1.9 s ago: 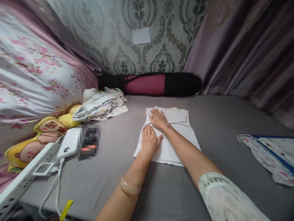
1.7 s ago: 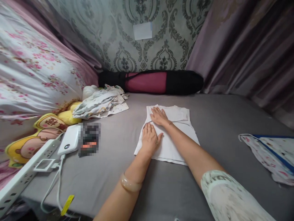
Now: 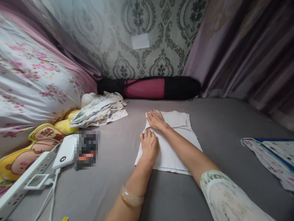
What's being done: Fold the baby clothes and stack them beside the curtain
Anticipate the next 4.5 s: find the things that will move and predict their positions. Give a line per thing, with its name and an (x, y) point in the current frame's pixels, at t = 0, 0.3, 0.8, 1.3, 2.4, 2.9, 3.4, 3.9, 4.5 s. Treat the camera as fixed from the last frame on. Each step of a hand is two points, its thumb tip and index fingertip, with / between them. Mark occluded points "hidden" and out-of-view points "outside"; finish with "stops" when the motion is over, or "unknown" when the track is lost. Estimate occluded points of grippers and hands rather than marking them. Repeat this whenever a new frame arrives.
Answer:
white baby shirt: (169, 140) (169, 140) (169, 140) (169, 140) (169, 140) (169, 140) (169, 140) (172, 145) (171, 144)
left hand: (156, 137)/(155, 135) (157, 138)/(156, 136) (160, 139)/(157, 136) (161, 140)/(157, 137) (168, 145)/(162, 135) (168, 150)/(165, 138) (151, 159)/(151, 145) (143, 171)/(147, 167) (137, 167)/(144, 166)
right hand: (148, 118)/(147, 113) (147, 119)/(146, 114) (157, 119)/(158, 113) (172, 116)/(177, 112) (177, 127)/(177, 119) (173, 165)/(169, 148) (198, 176)/(187, 158) (220, 182)/(207, 175) (217, 175)/(202, 171)

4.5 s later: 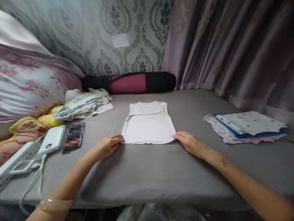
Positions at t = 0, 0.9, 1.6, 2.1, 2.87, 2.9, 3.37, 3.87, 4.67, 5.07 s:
white baby shirt: (148, 123) (149, 118) (150, 124) (150, 119) stops
left hand: (119, 142)/(126, 143) (120, 131)/(124, 129) (119, 137)/(119, 136) (127, 112)/(128, 110) (129, 111)/(130, 109) (130, 111)/(130, 109) (131, 111)/(129, 111) (128, 116)/(125, 120) (128, 123)/(125, 129) (125, 123)/(123, 126)
right hand: (180, 139)/(171, 139) (182, 129)/(173, 127) (188, 135)/(181, 135) (173, 110)/(172, 108) (170, 109)/(169, 107) (170, 109)/(169, 107) (169, 109)/(170, 110) (176, 113)/(175, 116) (173, 123)/(174, 127) (174, 124)/(175, 126)

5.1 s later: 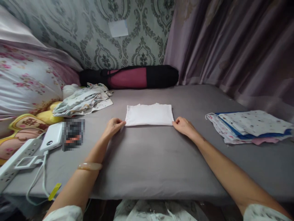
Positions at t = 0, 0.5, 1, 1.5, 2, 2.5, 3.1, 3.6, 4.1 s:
left hand: (125, 121)/(123, 124) (146, 114)/(147, 111) (147, 114)/(145, 108) (147, 113)/(144, 110) (150, 115)/(147, 110) (146, 114)/(142, 109) (138, 112)/(133, 109) (136, 115)/(132, 112) (134, 117)/(130, 112)
right hand: (174, 122)/(175, 124) (147, 115)/(146, 109) (149, 114)/(147, 108) (150, 114)/(152, 108) (153, 114)/(153, 108) (156, 113)/(160, 107) (162, 111)/(166, 106) (159, 111)/(164, 106) (159, 110)/(164, 105)

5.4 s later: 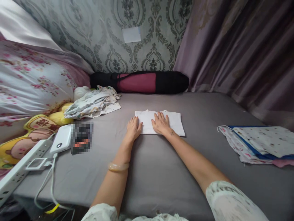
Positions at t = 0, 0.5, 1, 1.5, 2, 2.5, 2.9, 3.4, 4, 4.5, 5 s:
left hand: (140, 123)/(138, 117) (140, 123)/(138, 117) (129, 120)/(130, 116) (125, 120)/(125, 116) (123, 120)/(124, 115) (124, 119)/(126, 115) (126, 120)/(127, 116) (128, 120)/(129, 116) (131, 120)/(131, 116) (136, 120)/(137, 116) (138, 121)/(140, 118)
right hand: (152, 119)/(154, 113) (147, 119)/(148, 114) (142, 119)/(144, 113) (132, 120)/(135, 113) (130, 122)/(133, 115) (134, 118)/(136, 112) (137, 117)/(138, 112) (143, 117)/(145, 112) (155, 116)/(159, 112) (166, 117)/(169, 112) (168, 117)/(171, 113)

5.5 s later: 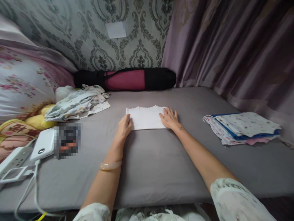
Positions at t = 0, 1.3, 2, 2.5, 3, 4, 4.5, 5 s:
left hand: (131, 120)/(132, 115) (125, 118)/(126, 114) (121, 118)/(122, 114) (118, 118)/(121, 114) (117, 118)/(120, 114) (140, 116)/(138, 112) (135, 111)/(137, 110) (132, 111)/(134, 110)
right hand: (160, 114)/(164, 109) (148, 114)/(151, 109) (138, 115)/(141, 110) (132, 116)/(135, 110) (124, 118)/(126, 113) (156, 114)/(158, 109) (163, 110)/(161, 107) (166, 109)/(164, 106)

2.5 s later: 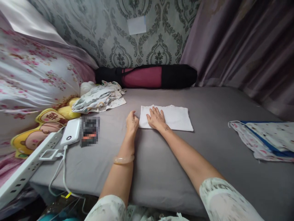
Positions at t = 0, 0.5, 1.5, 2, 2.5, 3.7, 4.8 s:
white baby shirt: (165, 118) (165, 118) (165, 118) (166, 117) (165, 119) (175, 98) (165, 120)
left hand: (134, 115)/(136, 111) (133, 115)/(135, 111) (155, 115)/(153, 111) (150, 110)/(152, 108) (147, 109)/(148, 108) (145, 91)/(148, 90) (164, 118)/(162, 112)
right hand: (147, 115)/(150, 109) (140, 116)/(141, 111) (172, 114)/(174, 109) (181, 110)/(178, 107) (184, 110)/(181, 107) (200, 96)/(198, 92) (167, 117)/(165, 111)

